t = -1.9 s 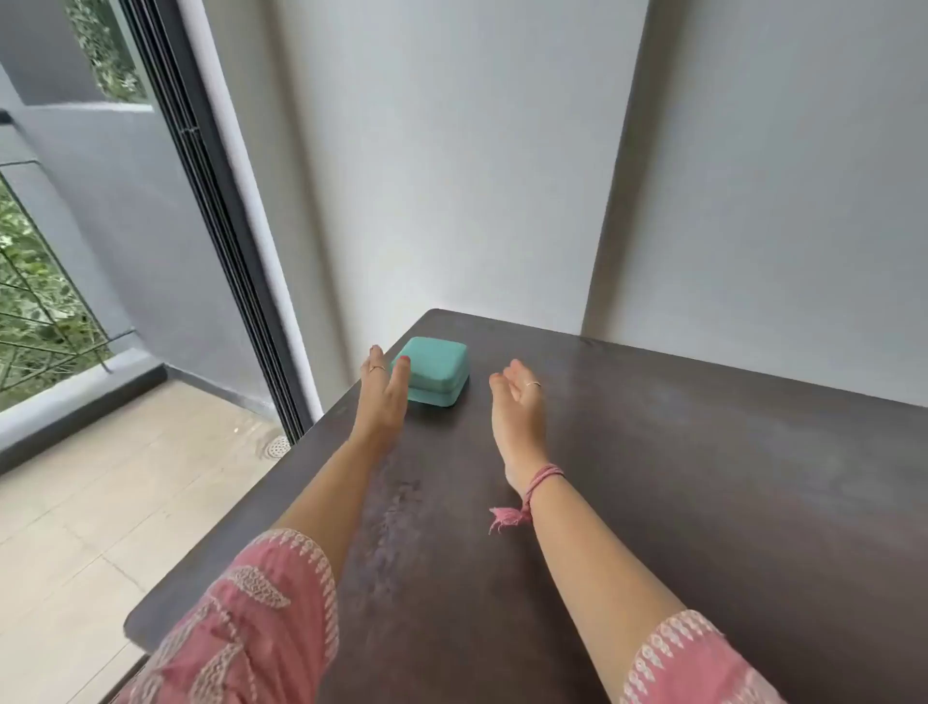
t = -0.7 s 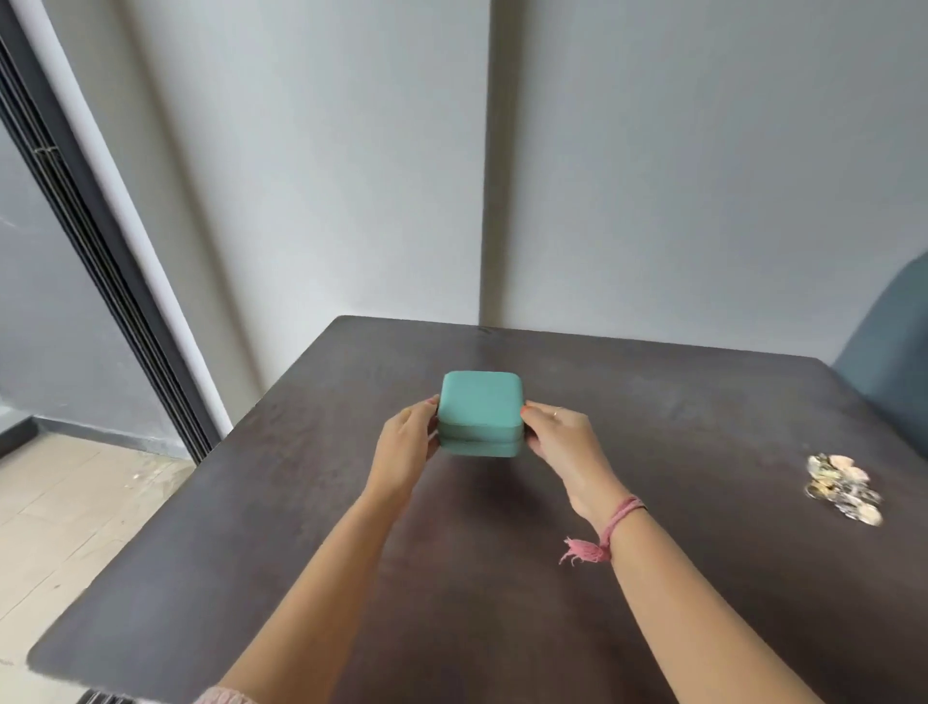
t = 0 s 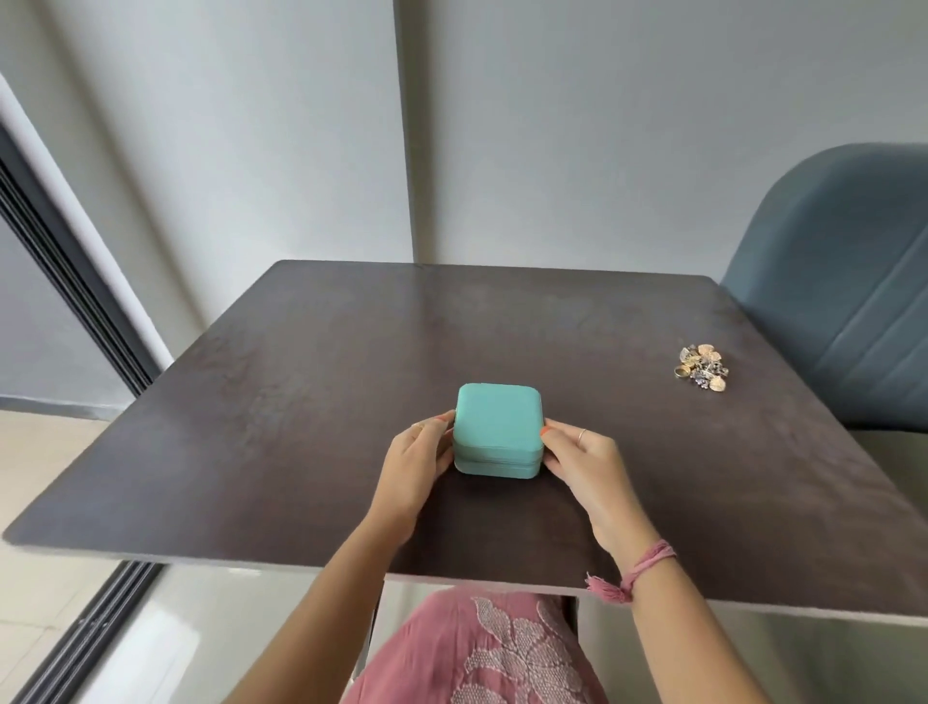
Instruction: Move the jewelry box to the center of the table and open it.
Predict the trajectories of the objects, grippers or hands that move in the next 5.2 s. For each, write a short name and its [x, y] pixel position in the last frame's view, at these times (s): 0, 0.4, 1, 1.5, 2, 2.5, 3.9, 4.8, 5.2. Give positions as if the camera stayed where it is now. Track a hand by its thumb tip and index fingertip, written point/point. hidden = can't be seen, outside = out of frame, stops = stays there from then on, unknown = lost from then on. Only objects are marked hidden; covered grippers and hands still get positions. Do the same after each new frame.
left hand: [440, 422]/[463, 410] [494, 452]/[443, 386] [490, 480]/[474, 368] [493, 479]/[475, 365] [492, 477]/[477, 369] [494, 476]/[479, 370] [493, 478]/[481, 372] [492, 476]/[471, 366] [493, 476]/[460, 367]
right hand: [543, 431]/[530, 417] [556, 401]/[549, 394] [541, 391]/[509, 390] [520, 394]/[503, 398] [529, 393]/[516, 399] [525, 397]/[508, 401] [530, 394]/[514, 397] [550, 485]/[546, 476] [489, 496]/[489, 486]

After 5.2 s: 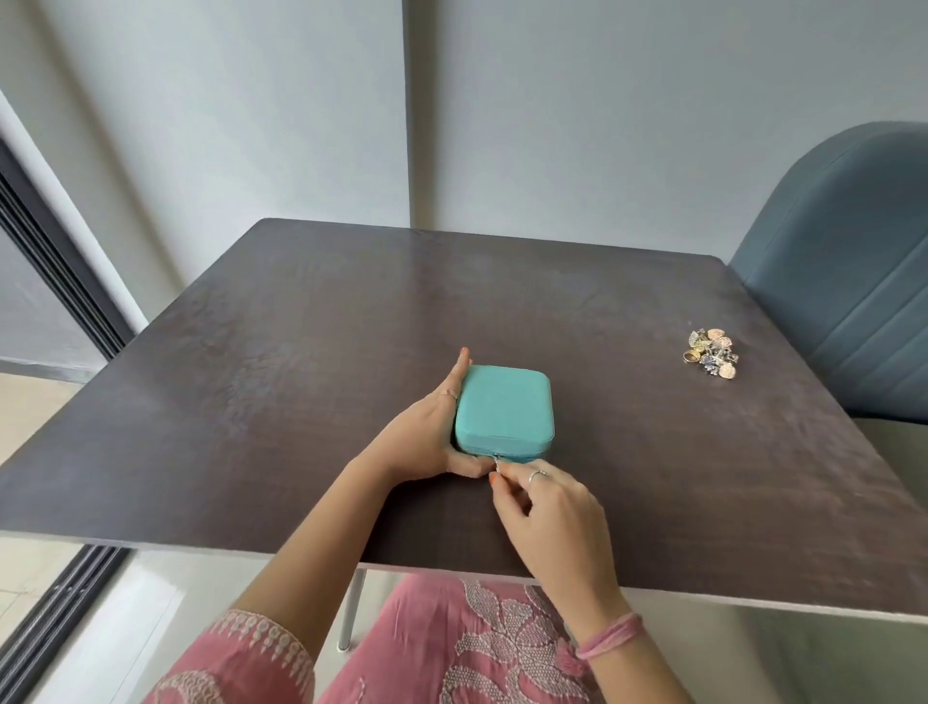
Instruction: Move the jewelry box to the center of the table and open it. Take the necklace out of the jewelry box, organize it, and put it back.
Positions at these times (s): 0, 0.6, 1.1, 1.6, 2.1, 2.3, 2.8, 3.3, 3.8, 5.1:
teal jewelry box: [505, 412] [499, 418] [495, 416] [494, 416] [493, 413] [494, 413] [497, 412] [498, 388] [496, 382] [486, 379]
left hand: [497, 462]/[464, 345] [494, 474]/[450, 460] [460, 452]/[454, 449] [437, 383]/[435, 381] [466, 359]/[481, 344] [438, 383]/[435, 324] [480, 467]/[444, 349] [479, 469]/[449, 343] stops
right hand: [494, 484]/[494, 474] [537, 392]/[542, 364] [513, 402]/[513, 372] [513, 402]/[513, 373] [510, 402]/[510, 373] [509, 406]/[510, 373] [521, 454]/[515, 371] [546, 324]/[516, 341] [545, 316]/[519, 334] [538, 355]/[532, 344]

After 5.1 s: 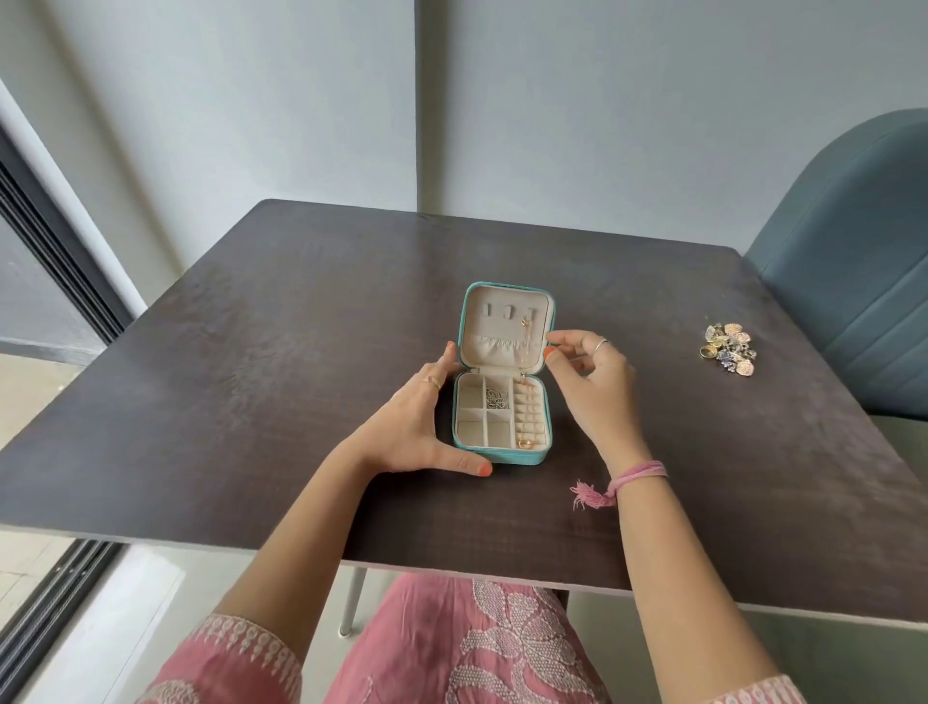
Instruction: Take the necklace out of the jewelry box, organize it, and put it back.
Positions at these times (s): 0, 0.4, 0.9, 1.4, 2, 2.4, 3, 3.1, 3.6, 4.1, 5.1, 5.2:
gold necklace with ring pendant: [525, 375] [525, 375] [519, 370] [507, 373] [517, 359] [551, 349] [609, 353] [623, 345] [648, 358] [697, 356] [724, 333] [708, 344]
left hand: [492, 467]/[464, 336] [489, 315]/[470, 307] [491, 316]/[499, 324] [479, 316]/[491, 322] [481, 313]/[478, 300] [521, 263]/[523, 251] [622, 250]/[633, 248] [632, 235]/[645, 236] [644, 227]/[638, 212] [645, 302]/[642, 277] [621, 408]/[624, 407] [620, 425]/[623, 424]
right hand: [553, 350]/[547, 337] [540, 324]/[541, 318] [532, 323]/[537, 320] [533, 306]/[534, 322] [548, 282]/[543, 284] [588, 260]/[585, 256] [641, 246]/[646, 248] [646, 240]/[652, 243] [651, 259]/[639, 229] [652, 220]/[647, 216] [736, 178]/[729, 177] [715, 201]/[710, 196]

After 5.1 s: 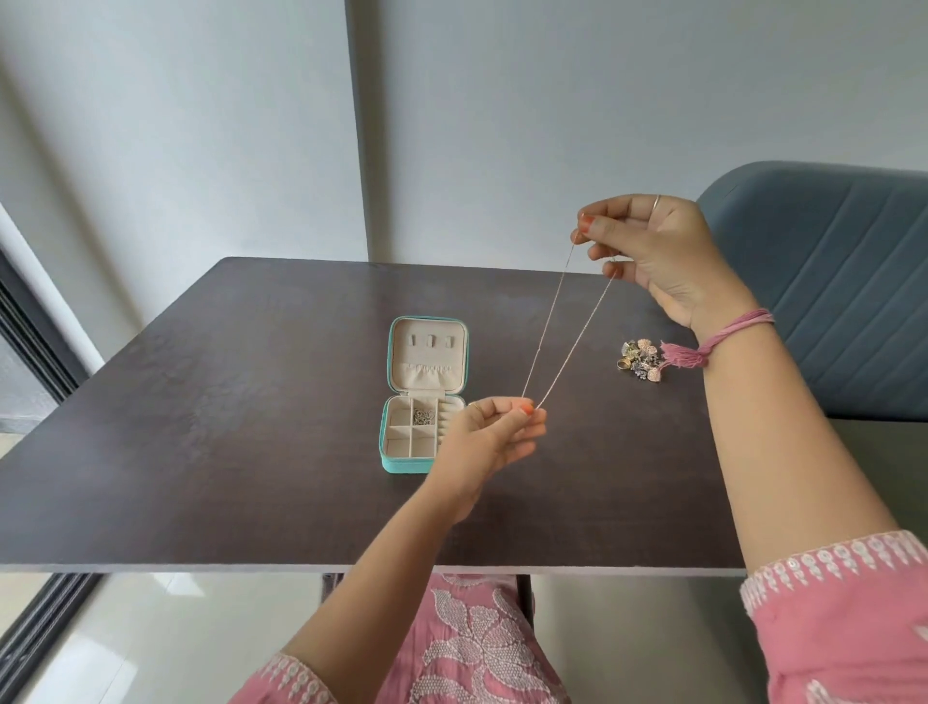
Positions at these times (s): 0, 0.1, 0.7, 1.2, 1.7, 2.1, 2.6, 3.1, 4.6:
gold necklace with ring pendant: [563, 327] [559, 338] [531, 402] [517, 424] [514, 429] [514, 439] stops
silver chain necklace: [422, 415] [422, 415] [422, 415] [422, 415] [422, 415] [422, 415] [422, 415] [423, 417] [441, 343]
left hand: [531, 407]/[534, 407] [532, 421]/[535, 421] [530, 473]/[511, 483] [526, 491]/[524, 497] [525, 495]/[519, 508] [494, 452]/[489, 465] [447, 450]/[397, 397] [448, 451]/[393, 396] [437, 286]/[439, 287]
right hand: [583, 220]/[580, 219] [578, 237]/[575, 234] [527, 329]/[521, 327] [511, 369]/[506, 365] [508, 377]/[501, 373] [520, 359]/[511, 353] [433, 396]/[428, 399] [429, 397]/[428, 398] [480, 277]/[483, 273]

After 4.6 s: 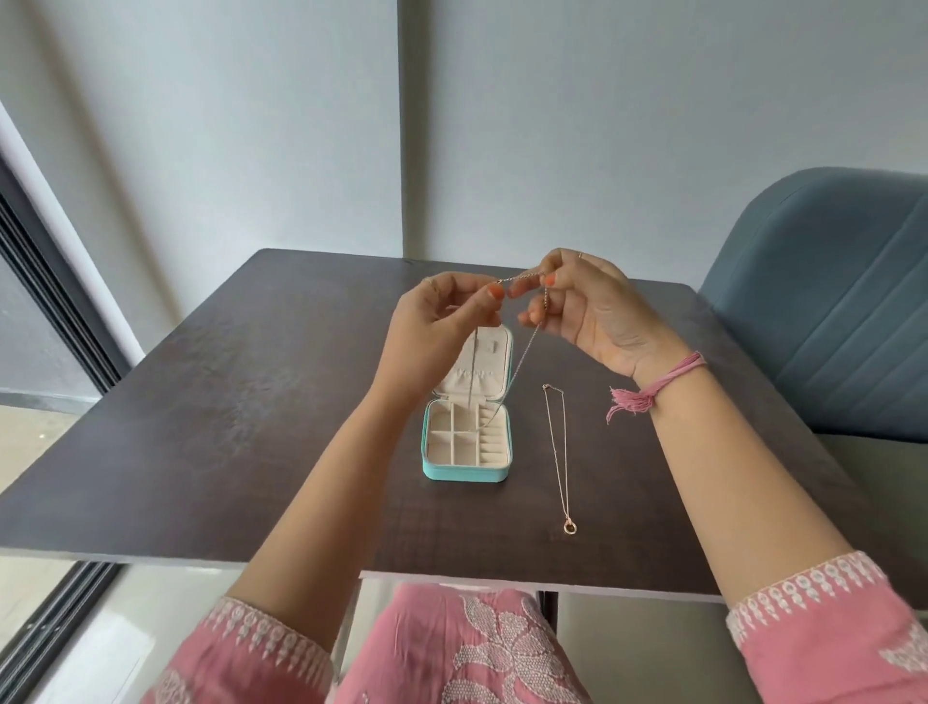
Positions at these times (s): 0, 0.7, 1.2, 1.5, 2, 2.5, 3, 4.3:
silver chain necklace: [500, 353] [537, 356] [575, 337] [613, 307] [657, 327] [622, 419] [606, 444] [604, 465]
left hand: [497, 293]/[498, 294] [557, 226]/[530, 211] [575, 294]/[591, 286] [568, 361]/[590, 357] [606, 445]/[596, 434] [620, 510]/[620, 514] [623, 509]/[616, 515] [665, 609]/[632, 574]
right hand: [543, 286]/[546, 281] [550, 259]/[538, 232] [604, 220]/[589, 211] [665, 181]/[647, 176] [705, 190]/[707, 178] [623, 334]/[618, 329] [588, 376]/[590, 374] [583, 376]/[580, 375]

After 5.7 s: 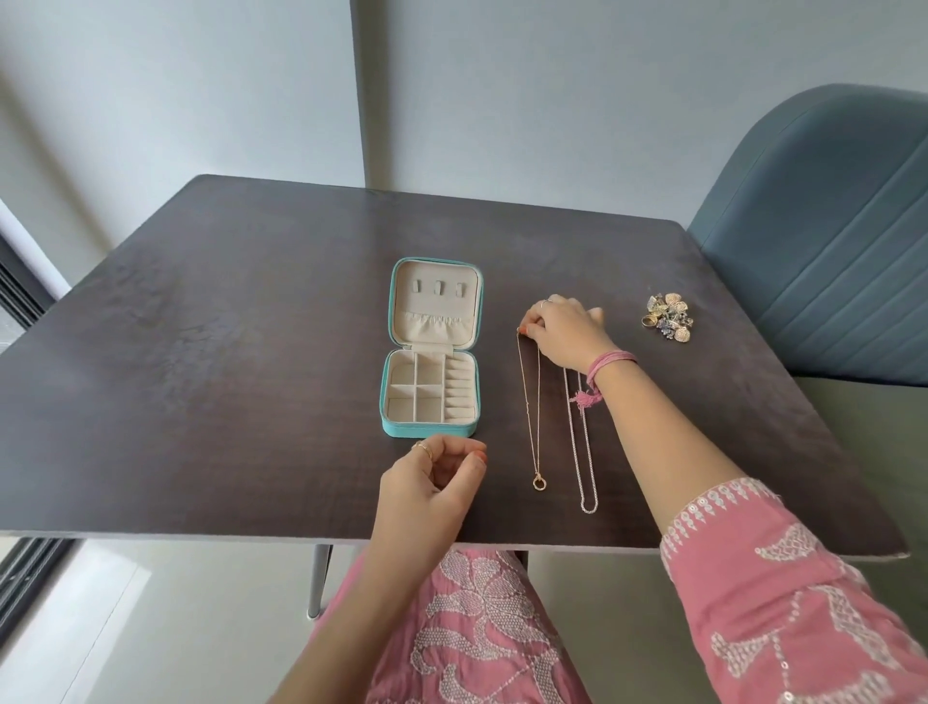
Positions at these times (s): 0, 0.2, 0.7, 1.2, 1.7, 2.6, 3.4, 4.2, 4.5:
left hand: [478, 453]/[486, 451] [480, 426]/[489, 426] [500, 211]/[539, 238] [517, 110]/[541, 146] [494, 49]/[536, 66] outside [496, 65]/[552, 126] [470, 64]/[534, 67] [451, 62]/[505, 56]
right hand: [530, 318]/[521, 327] [533, 298]/[524, 309] [530, 221]/[523, 226] [533, 119]/[519, 128] [537, 234]/[523, 221] [539, 291]/[522, 279] [527, 85]/[513, 105] [506, 220]/[490, 219] [508, 264]/[485, 268]

